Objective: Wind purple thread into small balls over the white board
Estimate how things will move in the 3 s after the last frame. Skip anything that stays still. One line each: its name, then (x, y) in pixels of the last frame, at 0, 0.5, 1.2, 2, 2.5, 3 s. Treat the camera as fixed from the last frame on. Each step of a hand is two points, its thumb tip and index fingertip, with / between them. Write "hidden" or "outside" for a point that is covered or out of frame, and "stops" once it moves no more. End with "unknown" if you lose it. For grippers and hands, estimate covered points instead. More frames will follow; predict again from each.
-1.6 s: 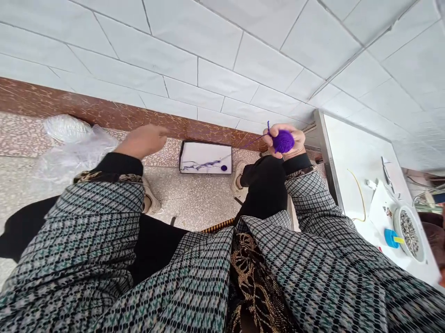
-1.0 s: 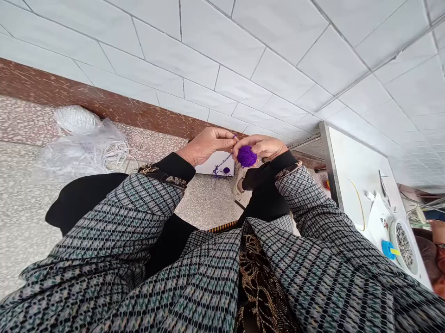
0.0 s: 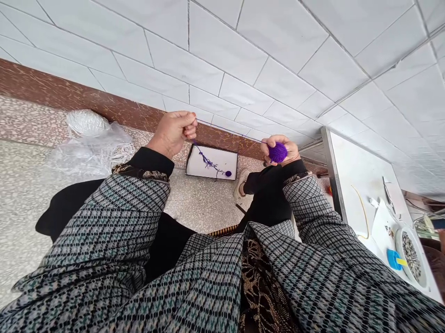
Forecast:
large purple yarn ball: (278, 152) (246, 147) (272, 125) (256, 107) (238, 149) (276, 114)
loose tangled purple thread: (207, 160) (220, 172) (215, 168) (210, 166) (216, 166) (226, 165)
left hand: (203, 113)/(191, 125) (224, 145)/(233, 131) (220, 141)/(208, 147) (221, 140)/(221, 142) (220, 145)/(216, 151) (239, 157)/(232, 163)
right hand: (286, 144)/(272, 148) (250, 139)/(237, 142) (278, 119)/(263, 116) (259, 106)/(252, 101) (240, 151)/(233, 143) (276, 112)/(269, 108)

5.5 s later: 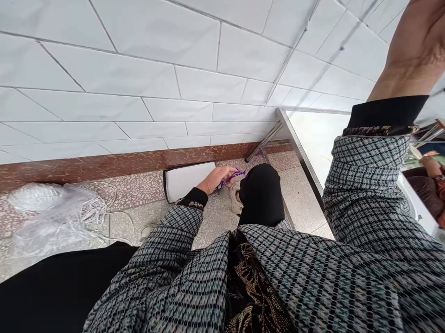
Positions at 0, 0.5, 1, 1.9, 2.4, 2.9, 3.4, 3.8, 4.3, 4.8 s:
large purple yarn ball: hidden hidden hidden (188, 137) (207, 128) (205, 137) (211, 161) (220, 155) (198, 119) (215, 135)
loose tangled purple thread: (233, 176) (194, 186) (213, 193) (190, 179) (191, 182) (188, 179) (194, 177) (173, 178) (182, 184) (174, 173)
left hand: (233, 165)/(237, 171) (192, 187)/(193, 192) (178, 180)/(175, 178) (179, 156)/(178, 165) (178, 159)/(176, 165) (177, 155)/(174, 163) (186, 161)/(183, 165) (165, 156)/(158, 164) (189, 172)/(184, 179) (176, 157)/(182, 157)

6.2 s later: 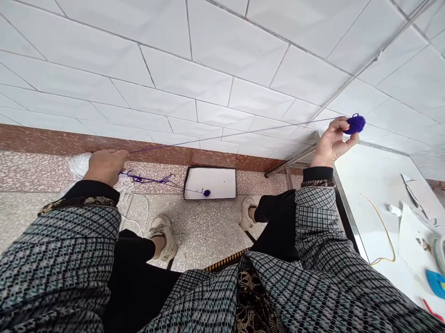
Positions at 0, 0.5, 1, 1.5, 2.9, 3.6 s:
large purple yarn ball: (355, 124) (345, 122) (218, 153) (227, 139) (220, 144) (242, 152)
right hand: (334, 130)/(330, 117) (328, 133)/(334, 123) (221, 151)/(212, 147) (222, 144)/(226, 136) (219, 149)/(220, 141) (244, 157)/(231, 144)

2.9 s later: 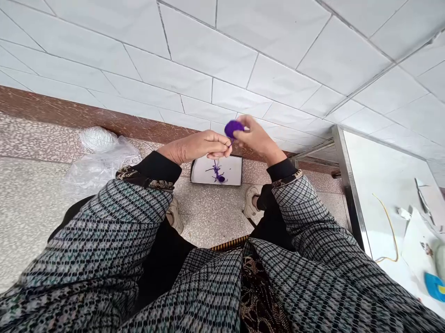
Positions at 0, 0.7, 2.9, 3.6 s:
large purple yarn ball: (234, 130) (259, 139) hidden (239, 166)
loose tangled purple thread: (216, 169) hidden (205, 172) (209, 176)
right hand: (232, 134)/(234, 126) (262, 144)/(247, 130) unknown

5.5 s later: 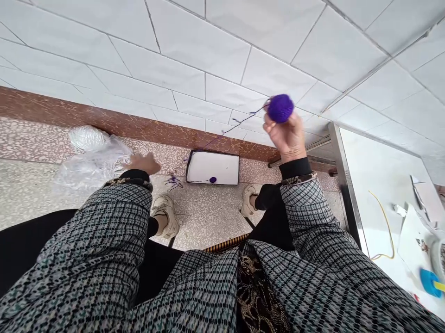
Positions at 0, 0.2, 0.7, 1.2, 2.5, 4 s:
large purple yarn ball: (280, 108) (237, 120) (239, 105) hidden (235, 162) (358, 100)
loose tangled purple thread: (174, 180) (197, 181) (197, 174) (192, 169) (204, 168) (179, 186)
left hand: (178, 158)/(162, 154) (200, 129)/(202, 127) (214, 144)/(215, 150) (197, 139)/(195, 145) (203, 148)/(200, 154) (178, 177)/(169, 174)
right hand: (284, 114)/(271, 103) (241, 121)/(225, 116) (236, 95)/(237, 105) unknown

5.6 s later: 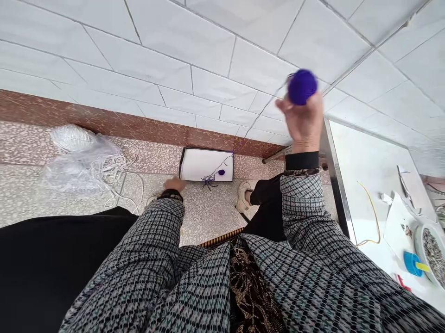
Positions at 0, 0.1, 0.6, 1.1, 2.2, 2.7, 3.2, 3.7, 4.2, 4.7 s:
large purple yarn ball: (302, 87) (267, 98) (223, 109) (213, 134) (242, 135) (249, 91) (218, 163) (240, 123) (243, 93) (215, 147)
loose tangled purple thread: (208, 181) (213, 177) (213, 167) (206, 164) (195, 163) (201, 165) (195, 158) (194, 163) (188, 169) (188, 163)
left hand: (196, 173)/(190, 169) (194, 152)/(191, 145) (213, 113)/(217, 117) (196, 132)/(192, 137) (184, 142)/(179, 147) (191, 156)/(184, 163) (185, 139)/(180, 147) (190, 139)/(187, 135) (200, 147)/(193, 155) (189, 135)/(188, 141)
right hand: (309, 87)/(302, 78) (271, 99)/(261, 89) (218, 103)/(222, 106) (215, 141)/(208, 130) (256, 137)/(225, 122) (242, 82)/(237, 94) (226, 172)/(210, 164) (246, 126)/(219, 109) (235, 93)/(231, 91) (219, 156)/(207, 144)

